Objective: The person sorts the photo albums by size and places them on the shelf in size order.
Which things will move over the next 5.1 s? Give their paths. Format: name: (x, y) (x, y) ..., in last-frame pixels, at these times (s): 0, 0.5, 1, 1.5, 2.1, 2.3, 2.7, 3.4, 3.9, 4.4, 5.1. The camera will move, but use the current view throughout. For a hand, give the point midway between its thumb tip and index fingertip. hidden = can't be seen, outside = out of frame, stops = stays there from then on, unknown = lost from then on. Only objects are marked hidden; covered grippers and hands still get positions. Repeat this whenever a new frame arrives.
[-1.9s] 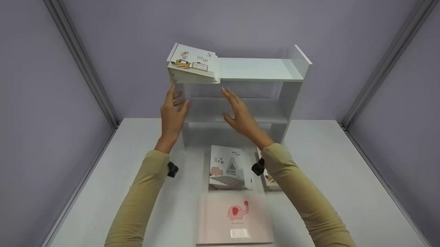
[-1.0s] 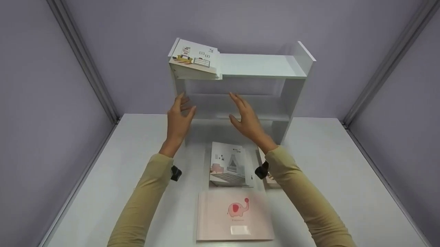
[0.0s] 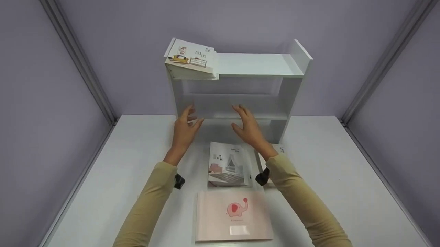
left hand: (200, 111) (201, 115) (203, 117) (204, 122) (207, 127) (208, 129) (209, 133) (210, 139) (210, 144) (211, 148) (212, 155)
right hand: (233, 114) (234, 118) (236, 120) (238, 124) (240, 128) (240, 129) (241, 133) (242, 139) (242, 144) (242, 149) (242, 155)

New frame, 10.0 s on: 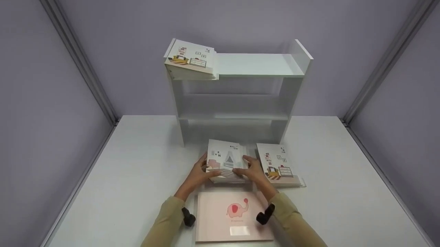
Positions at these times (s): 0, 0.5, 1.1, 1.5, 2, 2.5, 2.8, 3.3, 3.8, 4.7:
stack of white photo albums with nursery crib cover: (225, 161) (226, 159) (228, 158) (228, 157) (229, 156) (229, 154) (229, 154) (230, 152) (230, 149) (232, 146)

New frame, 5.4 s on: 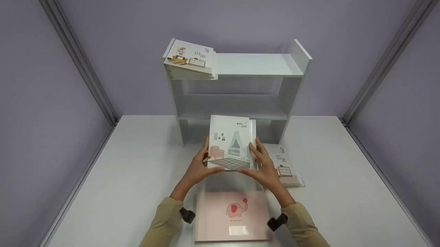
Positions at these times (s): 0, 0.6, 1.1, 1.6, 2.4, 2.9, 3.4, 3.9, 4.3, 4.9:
stack of white photo albums with nursery crib cover: (232, 143) (233, 141) (234, 138) (235, 137) (236, 135) (236, 133) (236, 132) (237, 128) (238, 124) (239, 117)
left hand: (216, 151) (217, 149) (218, 147) (218, 147) (218, 145) (217, 144) (218, 142) (219, 140) (219, 136) (219, 129)
right hand: (245, 156) (247, 154) (249, 153) (249, 152) (250, 150) (250, 149) (252, 149) (254, 147) (255, 144) (256, 138)

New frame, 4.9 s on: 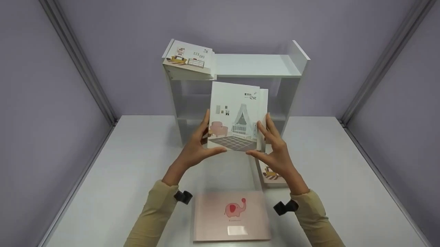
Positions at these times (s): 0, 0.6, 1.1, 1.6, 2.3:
stack of white photo albums with nursery crib cover: (237, 117) (237, 112) (237, 109) (236, 106) (237, 101)
left hand: (218, 129) (217, 125) (217, 120) (217, 116) (217, 109)
right hand: (254, 138) (254, 133) (254, 129) (254, 125) (256, 119)

